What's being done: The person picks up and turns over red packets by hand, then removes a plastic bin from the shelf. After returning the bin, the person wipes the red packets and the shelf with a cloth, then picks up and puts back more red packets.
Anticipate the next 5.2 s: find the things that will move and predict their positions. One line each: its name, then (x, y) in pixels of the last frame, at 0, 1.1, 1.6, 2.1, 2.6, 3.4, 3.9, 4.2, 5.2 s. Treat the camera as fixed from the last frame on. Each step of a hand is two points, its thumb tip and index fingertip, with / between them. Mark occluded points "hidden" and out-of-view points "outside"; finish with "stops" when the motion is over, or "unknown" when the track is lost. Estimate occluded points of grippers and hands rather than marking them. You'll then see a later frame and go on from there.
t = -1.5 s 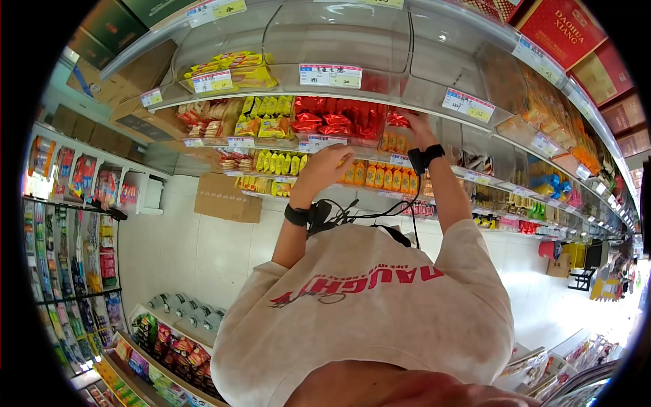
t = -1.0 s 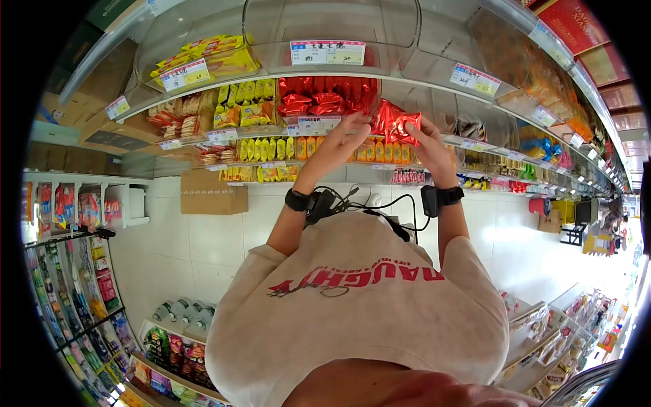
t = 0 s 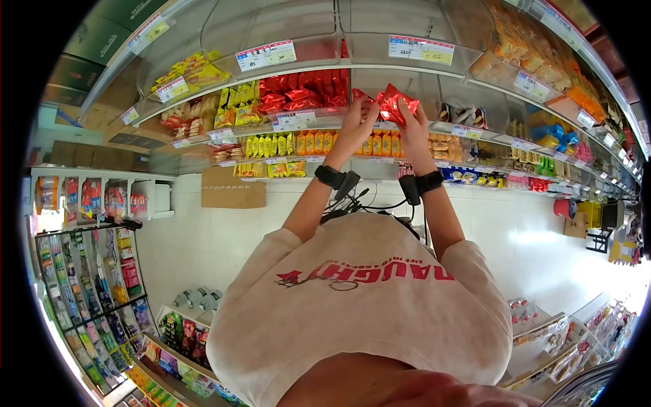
red foil snack packet: (363, 102) (376, 115) (329, 117) (321, 131) (301, 141) (300, 118) (293, 99) (298, 98) hidden
red foil snack packet: (397, 105) (406, 109) (371, 110) (339, 130) (313, 133) (314, 117) (321, 96) (320, 96) hidden
left hand: (377, 107)/(373, 99) (364, 112)/(370, 113) (323, 118)/(321, 101) (323, 135)/(327, 118) (295, 153)/(298, 134) (304, 132)/(297, 112) (304, 124)/(293, 99) (315, 127)/(306, 100) (331, 122)/(331, 94)
right hand: (403, 103)/(400, 97) (417, 116)/(415, 105) (380, 119)/(383, 105) (335, 141)/(342, 116) (305, 149)/(315, 123) (304, 135)/(316, 106) (327, 106)/(326, 84) (328, 103)/(321, 84) (339, 132)/(334, 106)

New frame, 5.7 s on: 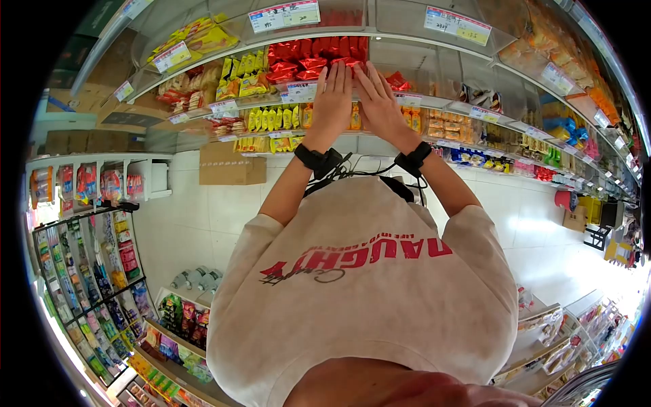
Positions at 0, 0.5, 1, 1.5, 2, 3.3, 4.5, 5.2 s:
red foil snack packet: (398, 82) (398, 82) (384, 80) (394, 21) outside hidden hidden hidden
left hand: (347, 98)/(348, 68) (361, 102)/(360, 65) stops
right hand: (365, 102)/(356, 80) (414, 74)/(415, 67) (383, 85)/(391, 72) (394, 32)/(395, 24) (380, 3)/(379, 4) outside/(383, 2) (341, 4)/outside (356, 16)/(355, 8)

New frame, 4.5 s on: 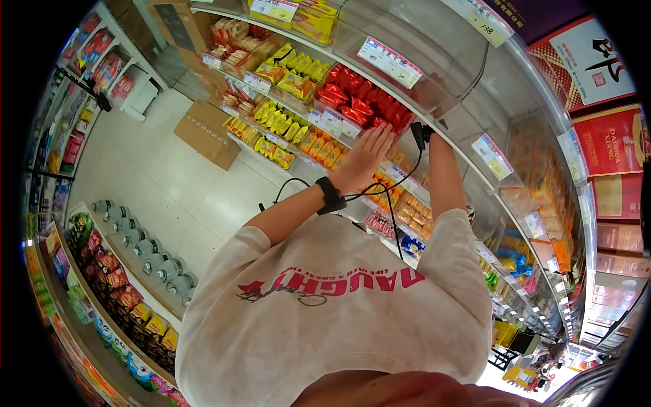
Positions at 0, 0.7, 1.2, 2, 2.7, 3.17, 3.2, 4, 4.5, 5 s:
grey cleaning cloth: (461, 209) (461, 209) (461, 209) (461, 209) (461, 209) (461, 209) (461, 209) (466, 214) (477, 208) (372, 253)
left hand: (373, 164)/(391, 132) (374, 167)/(390, 134) (373, 168)/(393, 134) (352, 151)/(366, 121) (325, 127)/(337, 93) (329, 129)/(345, 96) (329, 129)/(346, 96) (357, 161)/(361, 146) (373, 205)/(377, 193) (347, 280)/(355, 261)
right hand: (413, 76)/(418, 69) (415, 93)/(419, 85) (401, 101)/(408, 92) (361, 139)/(372, 121) (347, 133)/(359, 110) (361, 159)/(368, 142) (365, 163)/(371, 146) (469, 215)/(475, 211) (487, 234)/(489, 230) (398, 276)/(406, 265)

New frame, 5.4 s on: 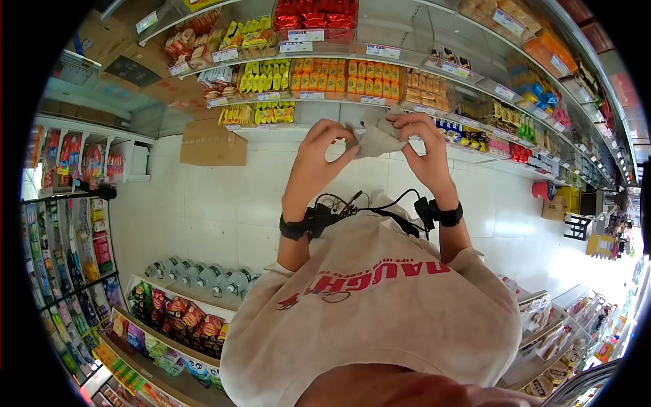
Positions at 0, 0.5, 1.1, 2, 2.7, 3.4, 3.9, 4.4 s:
grey cleaning cloth: (376, 136) (423, 172) (429, 189) (271, 278) (225, 204) (212, 145) (212, 141) (211, 129)
left hand: (356, 151)/(351, 132) (432, 179)/(434, 170) (428, 199)/(420, 191) (238, 296)/(236, 294) (213, 216)/(204, 204) (182, 145)/(179, 131) (167, 116)/(172, 105) (190, 103)/(211, 109)
right hand: (402, 143)/(404, 138) (453, 191)/(457, 178) (466, 201)/(472, 193) (278, 300)/(271, 301) (215, 204)/(212, 195) (196, 140)/(201, 135) (189, 129)/(201, 120) (175, 150)/(171, 139)

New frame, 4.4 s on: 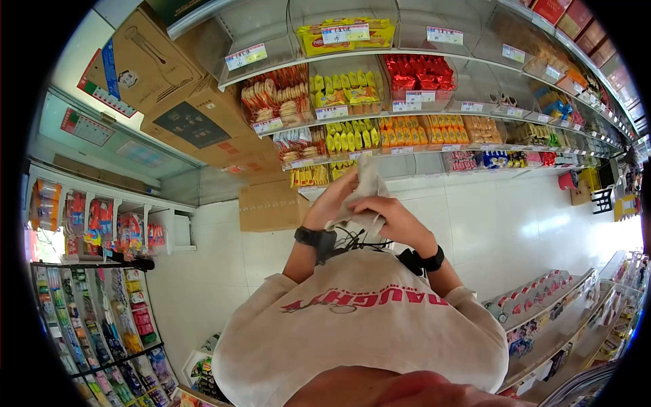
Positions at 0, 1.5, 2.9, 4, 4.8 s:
grey cleaning cloth: (364, 193) (360, 205) (365, 204) (319, 207) (344, 154)
left hand: (353, 166)/(370, 172) (337, 182)/(335, 179) (356, 174)/(372, 171) (309, 212)/(310, 204) (333, 146)/(326, 152)
right hand: (364, 220)/(357, 208) (396, 219)/(383, 208) (375, 233)/(363, 219) (319, 203)/(324, 191) (346, 150)/(345, 147)

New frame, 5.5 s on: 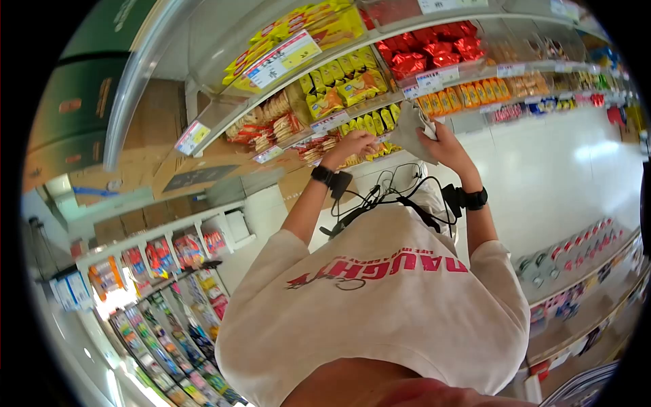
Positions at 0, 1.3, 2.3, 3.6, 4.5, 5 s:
grey cleaning cloth: (414, 130) (436, 229) (439, 229) (427, 233) (432, 233) (459, 224)
left hand: (373, 137)/(375, 144) (361, 111)/(344, 98) (349, 126)/(354, 108) (358, 115)/(351, 103) (366, 130)/(369, 119) (381, 176)/(386, 170)
right hand: (418, 132)/(419, 124) (437, 236)/(437, 228) (440, 236)/(441, 229) (430, 237)/(429, 233) (435, 236)/(434, 232) (462, 228)/(461, 224)

